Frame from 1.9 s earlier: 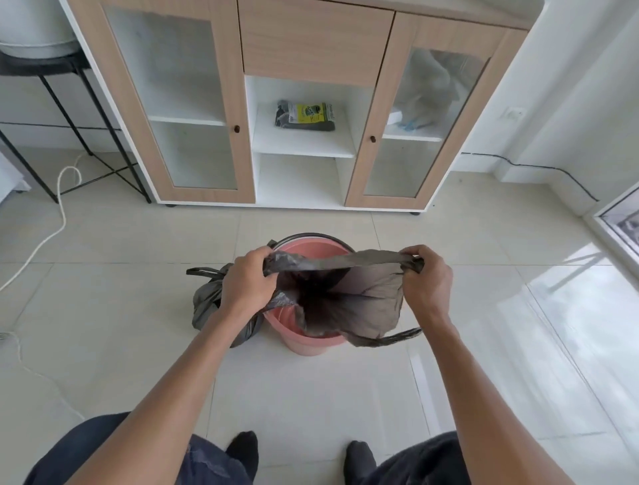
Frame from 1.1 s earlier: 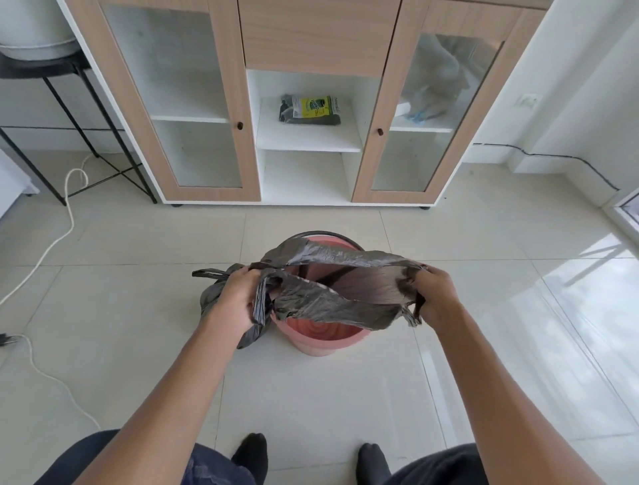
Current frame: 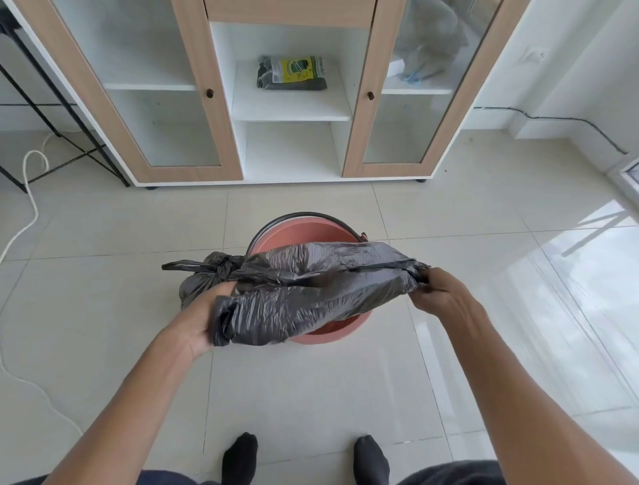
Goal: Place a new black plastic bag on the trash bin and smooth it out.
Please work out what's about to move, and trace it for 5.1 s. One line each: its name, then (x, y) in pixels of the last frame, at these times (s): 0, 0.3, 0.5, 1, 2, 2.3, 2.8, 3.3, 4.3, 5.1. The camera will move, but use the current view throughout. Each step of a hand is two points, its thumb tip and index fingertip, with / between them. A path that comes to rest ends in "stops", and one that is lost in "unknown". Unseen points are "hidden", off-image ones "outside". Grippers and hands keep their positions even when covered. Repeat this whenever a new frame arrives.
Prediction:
open black plastic bin liner: (315, 290) (329, 297) (322, 302) (310, 300) (316, 301) (306, 303) (307, 287) (316, 304) stops
left hand: (261, 289)/(268, 293) (262, 294)/(266, 299) (247, 287)/(254, 284) (250, 273)/(256, 275) (308, 308)/(312, 300) (294, 351)/(287, 330) (287, 300)/(265, 299) (269, 338)/(277, 340) (265, 309)/(245, 308) (270, 275)/(266, 264)
right hand: (410, 279)/(403, 267) (407, 275)/(399, 270) (405, 276)/(395, 272) (375, 254)/(391, 224) (342, 324)/(342, 318) (323, 309)/(351, 326) (368, 283)/(360, 280) (342, 325)/(365, 343) (370, 305)/(378, 311) (384, 262)/(390, 257)

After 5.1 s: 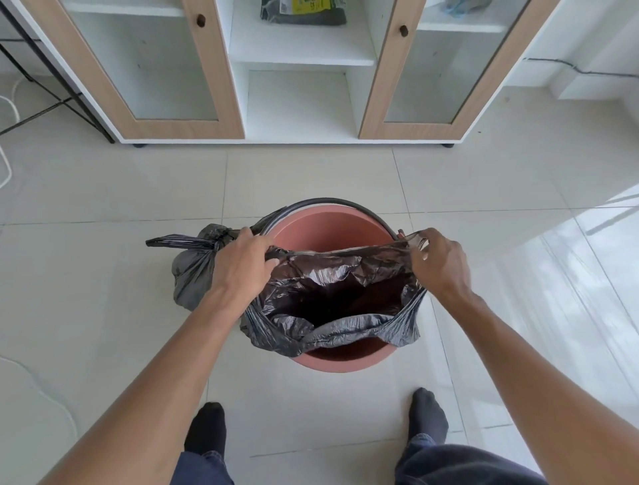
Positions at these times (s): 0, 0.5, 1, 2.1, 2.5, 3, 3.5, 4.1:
open black plastic bin liner: (332, 298) (331, 289) (335, 275) (333, 263) (335, 269) (337, 271) (338, 276) (341, 281)
left hand: (277, 256)/(272, 242) (273, 215)/(267, 229) (263, 203)/(258, 217) (250, 253)/(247, 233) (266, 291)/(249, 293) (278, 340)/(246, 313) (287, 368)/(295, 328) (297, 368)/(285, 352)
right hand: (416, 244)/(422, 237) (385, 235)/(385, 233) (377, 202)/(381, 209) (408, 234)/(404, 224) (415, 271)/(409, 281) (428, 299)/(425, 298) (405, 328)/(391, 312) (400, 356)/(408, 338)

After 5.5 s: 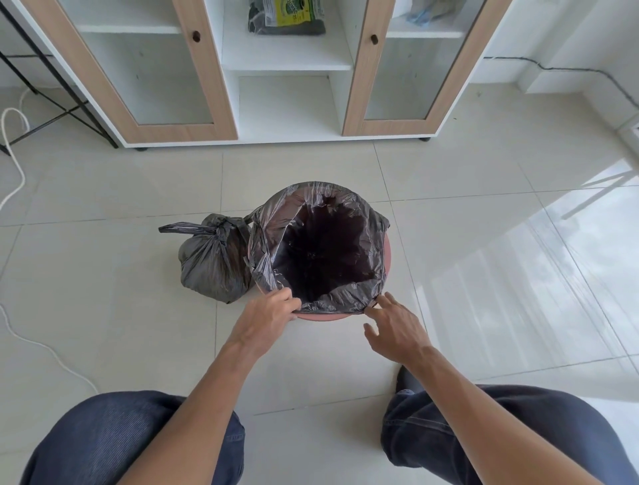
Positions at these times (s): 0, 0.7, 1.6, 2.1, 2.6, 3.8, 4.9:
left hand: (295, 319)/(291, 314) (277, 331)/(273, 338) (263, 276)/(249, 276) (243, 249)/(244, 258) (235, 265)/(237, 263) (258, 255)/(246, 234) (249, 262)/(239, 231)
right hand: (367, 325)/(363, 312) (365, 339)/(354, 299) (336, 301)/(333, 292) (329, 312)/(334, 306) (332, 311)/(337, 309) (379, 255)/(389, 255) (386, 222)/(384, 227)

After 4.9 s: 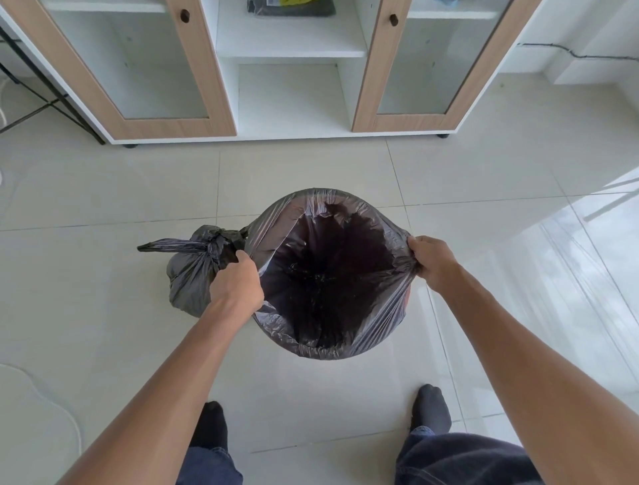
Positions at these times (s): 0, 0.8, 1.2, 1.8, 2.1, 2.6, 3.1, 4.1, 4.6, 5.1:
left hand: (245, 288)/(234, 250) (246, 289)/(240, 252) (250, 292)/(248, 260) (249, 291)/(251, 261) (256, 291)/(255, 259) (256, 294)/(254, 260) (268, 262)/(252, 278) (252, 230)/(251, 233) (247, 247)/(251, 245) (309, 285)/(313, 249)
right hand: (407, 239)/(405, 246) (404, 239)/(408, 248) (414, 240)/(413, 258) (423, 275)/(412, 273) (427, 270)/(418, 278) (410, 290)/(397, 283) (434, 253)/(425, 263) (408, 261)/(412, 264) (406, 259)/(402, 253) (344, 282)/(351, 251)

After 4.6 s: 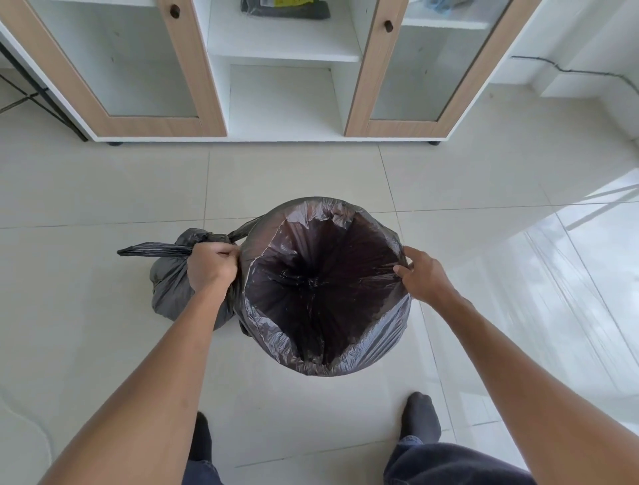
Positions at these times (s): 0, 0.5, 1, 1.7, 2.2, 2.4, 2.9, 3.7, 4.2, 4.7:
left hand: (236, 251)/(240, 249) (299, 292)/(304, 254) (295, 331)/(286, 278) (304, 332)/(303, 275) (308, 326)/(293, 277) (290, 299)/(298, 296) (290, 297)/(303, 266) (292, 304)/(285, 272) (298, 320)/(286, 275) (315, 288)/(310, 271)
right hand: (398, 266)/(394, 260) (335, 290)/(343, 257) (350, 318)/(355, 277) (341, 313)/(337, 267) (346, 308)/(350, 282) (336, 317)/(353, 288) (326, 349)/(344, 310) (326, 323)/(333, 280) (332, 336)/(332, 286) (344, 302)/(356, 289)

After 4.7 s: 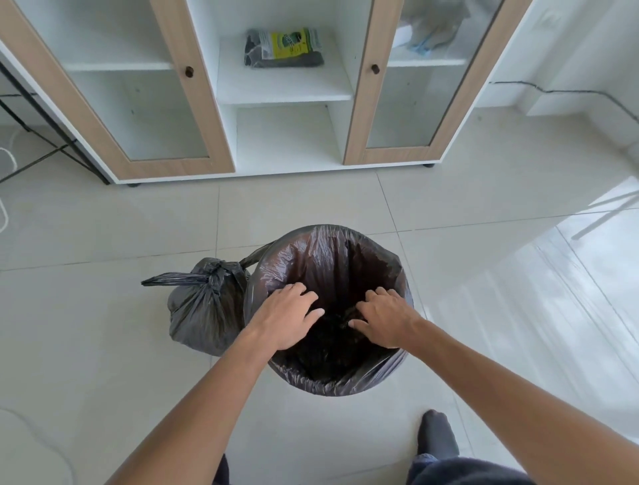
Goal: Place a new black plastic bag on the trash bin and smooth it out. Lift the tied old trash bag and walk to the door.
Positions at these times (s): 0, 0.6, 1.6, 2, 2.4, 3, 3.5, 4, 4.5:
tied full black trash bag: (208, 305) (208, 305) (222, 307) (222, 309) (196, 238) outside outside hidden outside
left hand: (322, 307)/(316, 291) (276, 342)/(262, 293) (187, 272)/(179, 257) (188, 280)/(176, 291) (109, 208)/(72, 235) unknown
right hand: (351, 319)/(362, 307) (408, 315)/(401, 302) (253, 247)/(253, 228) (258, 254)/(253, 261) (216, 197)/(211, 202) unknown

